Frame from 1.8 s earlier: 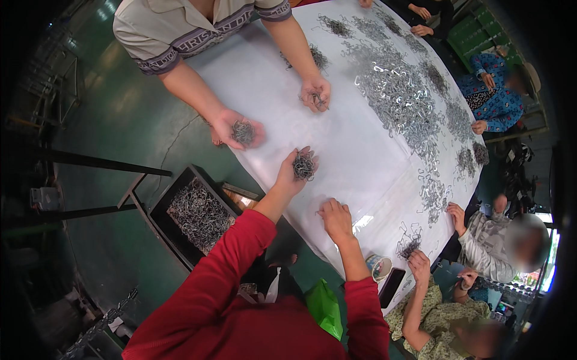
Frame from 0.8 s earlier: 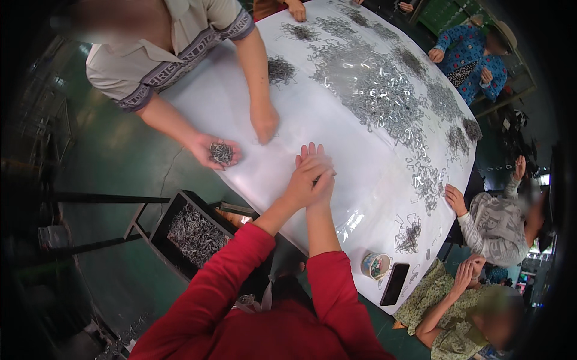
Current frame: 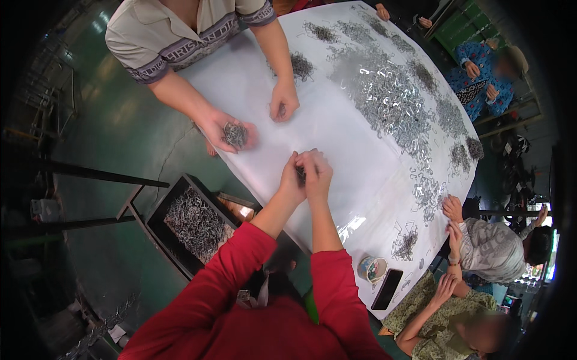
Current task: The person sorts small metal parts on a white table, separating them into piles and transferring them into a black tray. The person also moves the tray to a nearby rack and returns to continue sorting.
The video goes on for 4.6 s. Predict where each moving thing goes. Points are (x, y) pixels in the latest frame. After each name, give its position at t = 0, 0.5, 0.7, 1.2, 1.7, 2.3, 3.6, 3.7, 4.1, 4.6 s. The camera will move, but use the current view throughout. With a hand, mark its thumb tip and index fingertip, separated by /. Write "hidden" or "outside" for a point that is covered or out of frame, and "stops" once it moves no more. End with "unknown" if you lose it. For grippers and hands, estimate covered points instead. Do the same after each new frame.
bunch of dark wire hooks: (300, 174) (289, 165) (290, 163) (282, 141) (275, 130) hidden hidden hidden hidden hidden
black tray of metal hooks: (197, 225) (197, 225) (197, 225) (197, 225) (197, 225) (197, 225) (224, 230) (241, 238) (286, 346) outside
left hand: (295, 153)/(313, 152) (279, 150)/(289, 145) (278, 148)/(290, 141) (271, 125)/(283, 120) (274, 105)/(272, 109) (257, 101)/(264, 94) (144, 218)/(141, 212) (145, 220)/(144, 213) (175, 210)/(179, 192) (194, 338)/(203, 337)
right hand: (304, 156)/(302, 162) (317, 147)/(299, 141) (316, 144)/(301, 137) (316, 130)/(298, 110) (297, 124)/(282, 124) (301, 135)/(290, 135) (264, 242)/(272, 242) (281, 248)/(289, 244) (328, 317)/(340, 301) outside

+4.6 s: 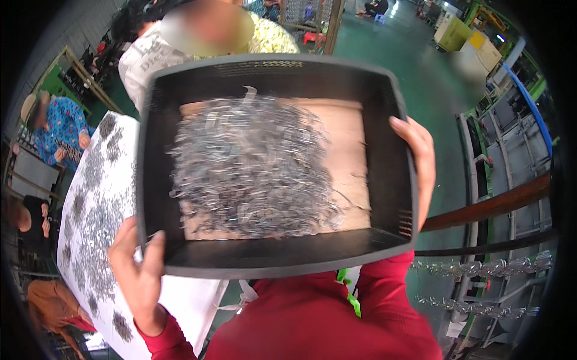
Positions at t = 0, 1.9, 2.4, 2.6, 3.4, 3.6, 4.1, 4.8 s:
black tray of metal hooks: (275, 167) (417, 54) (408, 36) (410, 34) (392, 14) (391, 13) (378, 5) outside
left hand: (152, 237)/(148, 228) (396, 47)/(393, 48) (389, 33)/(388, 34) (395, 30)/(393, 31) (380, 13)/(380, 14) (381, 12)/(380, 13) (370, 4)/(369, 5) outside
right hand: (389, 140)/(393, 123) (437, 80)/(438, 83) (426, 50)/(427, 53) (427, 46)/(429, 49) (405, 20)/(406, 21) (404, 17)/(406, 19) (389, 9)/(390, 10) outside/(376, 1)

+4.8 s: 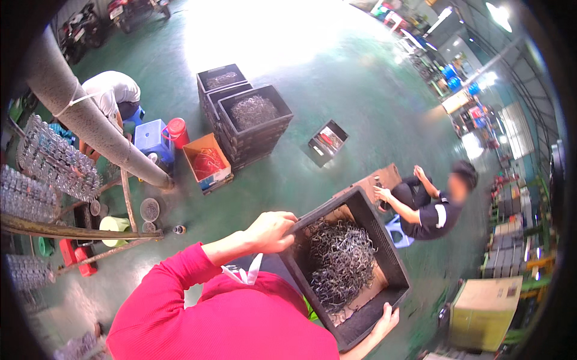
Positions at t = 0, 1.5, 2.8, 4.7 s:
black tray of metal hooks: (343, 265) (265, 77) (247, 53) hidden
left hand: (288, 239)/(289, 231) (257, 79)/(250, 79) (296, 165)/(299, 168) outside
right hand: (387, 304)/(391, 301) (292, 67)/(294, 66) (261, 43)/(265, 39) (98, 318)/(100, 316)

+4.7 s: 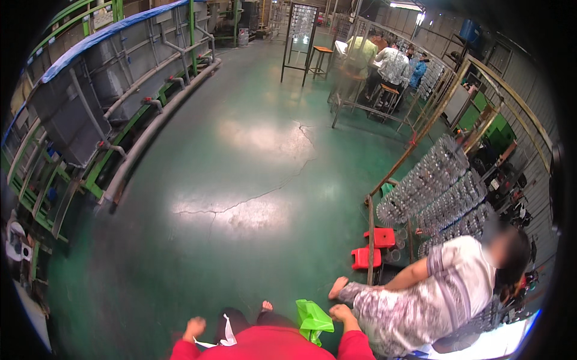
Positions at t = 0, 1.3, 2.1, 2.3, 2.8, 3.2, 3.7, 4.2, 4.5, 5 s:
right hand: (330, 312)/(330, 313) (303, 95)/(303, 96) (325, 82)/(325, 83) (321, 62)/(321, 63) (330, 47)/(330, 48) (340, 41)/(340, 41) (344, 41)/(345, 42) (355, 44)/(355, 44) (364, 58)/(367, 58) (359, 54)/(363, 55)

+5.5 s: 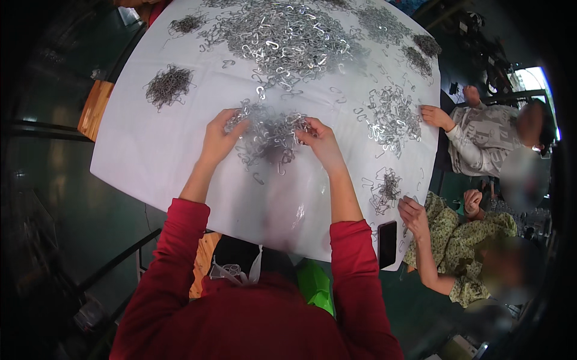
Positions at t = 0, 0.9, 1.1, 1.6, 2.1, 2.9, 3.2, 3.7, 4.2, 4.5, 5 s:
silver metal hook: hidden hidden hidden hidden hidden hidden (260, 182) (261, 190) (261, 192) (259, 195) hidden
left hand: (246, 122)/(243, 114) (214, 158)/(209, 141) (214, 158)/(209, 141) (218, 158)/(212, 140) (221, 164)/(216, 143) (238, 162)/(246, 157) (241, 179)/(250, 172) (248, 173)/(254, 169) (249, 174)/(254, 171) (253, 182)/(259, 181) (251, 176)/(256, 173)
right hand: (294, 130)/(296, 118) (286, 115)/(287, 107) (267, 130)/(266, 118) (289, 96)/(309, 80) (283, 157)/(287, 151) (267, 183)/(271, 176) (257, 185)/(258, 178) (261, 193)/(262, 186) (260, 197)/(263, 189) (258, 197)/(260, 191) (298, 177)/(299, 170)

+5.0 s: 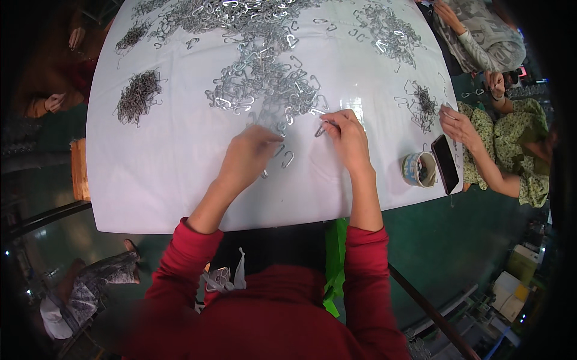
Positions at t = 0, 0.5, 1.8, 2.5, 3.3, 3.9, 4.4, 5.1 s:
silver metal hook: (288, 159) (305, 164) (296, 170) (300, 161) (294, 176) (298, 165) (296, 166) (290, 172)
silver metal hook: (322, 129) (313, 158) (302, 167) (304, 161) (299, 176) (300, 165) (297, 165) (294, 169)
left hand: (274, 146)/(279, 139) (306, 157)/(306, 158) (295, 165)/(296, 161) (298, 167)/(301, 157) (292, 170)/(293, 169) (296, 161)/(298, 156) (294, 160)/(294, 159) (288, 166)/(290, 163)
right hand: (330, 125)/(327, 116) (316, 151)/(309, 148) (308, 159)/(301, 153) (309, 157)/(308, 149) (303, 168)/(299, 162) (305, 160)/(301, 159) (300, 159)/(297, 165) (300, 169)/(297, 163)

